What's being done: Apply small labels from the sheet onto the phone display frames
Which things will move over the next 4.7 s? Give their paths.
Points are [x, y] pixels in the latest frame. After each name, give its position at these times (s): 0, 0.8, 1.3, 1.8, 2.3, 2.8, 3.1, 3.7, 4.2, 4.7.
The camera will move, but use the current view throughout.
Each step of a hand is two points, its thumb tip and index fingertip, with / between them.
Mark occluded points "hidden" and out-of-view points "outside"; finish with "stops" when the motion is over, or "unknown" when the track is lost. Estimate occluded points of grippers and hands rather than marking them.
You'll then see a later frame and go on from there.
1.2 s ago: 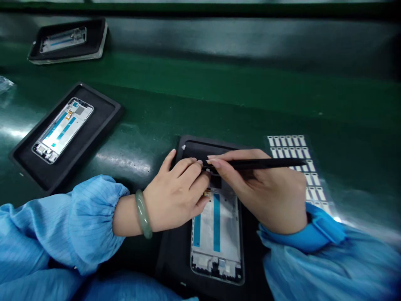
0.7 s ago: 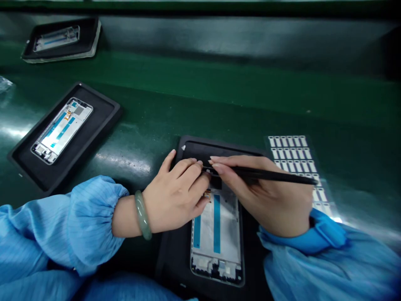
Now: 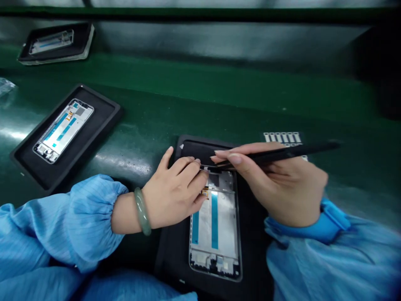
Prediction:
black tweezers: [276, 155] [279, 137] [256, 143] [256, 143] [317, 70] [355, 128] [398, 193] outside [340, 297] outside
black tray with phone frame: [212, 217] [217, 225] [227, 239] [226, 238] [251, 62] [251, 49] stops
black tray with phone frame: hidden outside outside outside outside outside outside [220, 216] [218, 195] [218, 195]
left hand: [207, 191]/[207, 173] [205, 189]/[206, 169] [203, 158]/[197, 164] [199, 158]/[197, 163] [209, 162]/[217, 139] [215, 149]/[219, 126] [278, 137]/[260, 129] [181, 203]/[176, 161] outside/[302, 293] outside/[307, 296]
right hand: [225, 153]/[224, 152] [258, 136]/[260, 131] [239, 143]/[241, 144] [237, 149]/[240, 145] [290, 82]/[294, 89] unknown

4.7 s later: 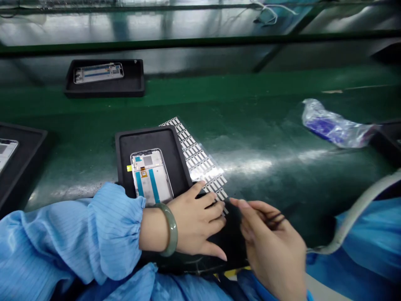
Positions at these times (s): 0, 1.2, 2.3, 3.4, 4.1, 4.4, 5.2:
black tweezers: [269, 220] [257, 171] [166, 140] [165, 141] [167, 134] [166, 139] [165, 137]
black tray with phone frame: [152, 174] [152, 174] [156, 193] stops
left hand: [232, 262]/[225, 217] [220, 215]/[213, 195] [143, 182]/[138, 167] [142, 181]/[142, 163] [142, 179]/[144, 163] [143, 180]/[144, 160] [143, 180]/[144, 159]
right hand: [243, 201]/[246, 203] [250, 164]/[240, 168] [146, 143]/[156, 144] [144, 145]/[153, 148] [146, 139]/[153, 136] [144, 145]/[148, 143] [144, 144]/[149, 142]

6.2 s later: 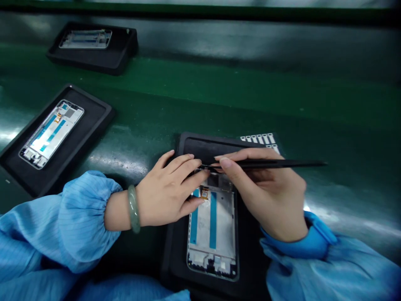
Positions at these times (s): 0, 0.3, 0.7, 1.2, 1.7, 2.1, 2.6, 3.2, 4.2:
black tweezers: [266, 164] [263, 165] [262, 167] [265, 169] [262, 165] [255, 164] [265, 163] [262, 166] [259, 168]

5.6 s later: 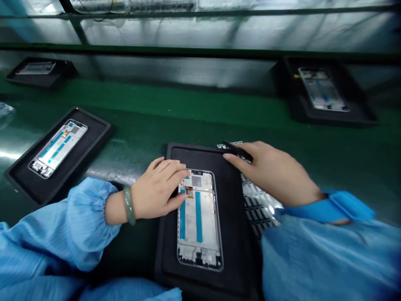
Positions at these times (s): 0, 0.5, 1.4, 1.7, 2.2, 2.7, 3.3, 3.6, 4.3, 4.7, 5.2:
black tweezers: [238, 151] [280, 153] [230, 169] [225, 173] [229, 166] [273, 162] [222, 137] [234, 91] [273, 148] [305, 195] outside
black tray with phone frame: [202, 217] [202, 218] [198, 210] [197, 210] [196, 211] [198, 214] [202, 206] [164, 85] stops
black tray with phone frame: [325, 90] [325, 90] [325, 90] [325, 90] [325, 90] [325, 90] [325, 90] [325, 90] [267, 82] [257, 169] [203, 218]
left hand: [186, 193]/[190, 175] [185, 188]/[187, 169] [188, 189]/[190, 168] [188, 189]/[188, 168] [188, 189]/[187, 168] [186, 190]/[185, 172] [187, 180]/[186, 156] [177, 156]/[180, 137] [179, 131]/[180, 120] [180, 131]/[180, 115] [191, 151]/[189, 139]
right hand: [226, 151]/[231, 146] [259, 143]/[242, 150] [205, 165]/[205, 164] [200, 168]/[200, 167] [205, 163]/[206, 162] [255, 152]/[238, 149] [215, 137]/[218, 135] [226, 93]/[229, 104] [250, 114]/[248, 108] [253, 220]/[227, 206] [327, 291]/[328, 281]

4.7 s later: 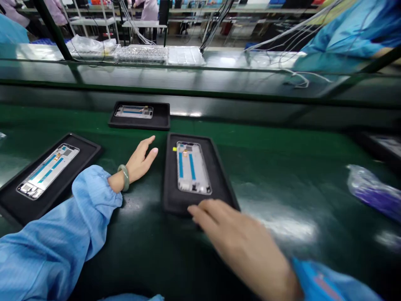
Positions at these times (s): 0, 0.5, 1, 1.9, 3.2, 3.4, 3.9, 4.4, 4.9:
black tweezers: [246, 195] [313, 297] [271, 285] [327, 288] [219, 223] [203, 189] [190, 172] stops
black tray with phone frame: [195, 171] [176, 225] [173, 214] [173, 214] [173, 214] [173, 214] [173, 224] stops
small label: hidden hidden hidden hidden hidden [171, 203] [164, 183] stops
left hand: [156, 149]/[156, 137] [164, 166]/[165, 156] outside/[245, 279] outside/[258, 296] [174, 236]/[173, 240] [163, 216]/[164, 207] [160, 208]/[160, 191] [159, 203]/[160, 191] [159, 204]/[160, 191]
right hand: [208, 216]/[191, 208] [268, 274]/[270, 266] [259, 274]/[257, 271] [294, 263]/[291, 268] [190, 217]/[194, 222] [184, 181]/[188, 189] [174, 166]/[181, 173] stops

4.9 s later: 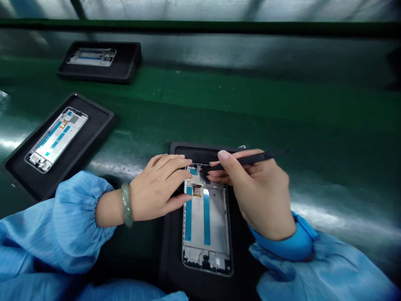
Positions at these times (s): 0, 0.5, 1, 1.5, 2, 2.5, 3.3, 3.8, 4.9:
black tweezers: [246, 160] [247, 160] [243, 161] [272, 159] [250, 161] [247, 159] [248, 163] [246, 165] [248, 169]
left hand: [192, 195]/[192, 178] [191, 195]/[192, 178] [190, 192]/[199, 176] [192, 191]/[199, 176] [190, 190]/[200, 172] [190, 190]/[200, 172] [189, 189]/[200, 170] [190, 190]/[199, 169] [192, 170]/[195, 163]
right hand: [219, 151]/[225, 159] [220, 151]/[224, 159] [219, 151]/[225, 159] [235, 147]/[242, 152] [217, 152]/[225, 154] [213, 153]/[222, 154] [211, 158]/[220, 156] [211, 158]/[219, 157] [210, 161]/[217, 161]

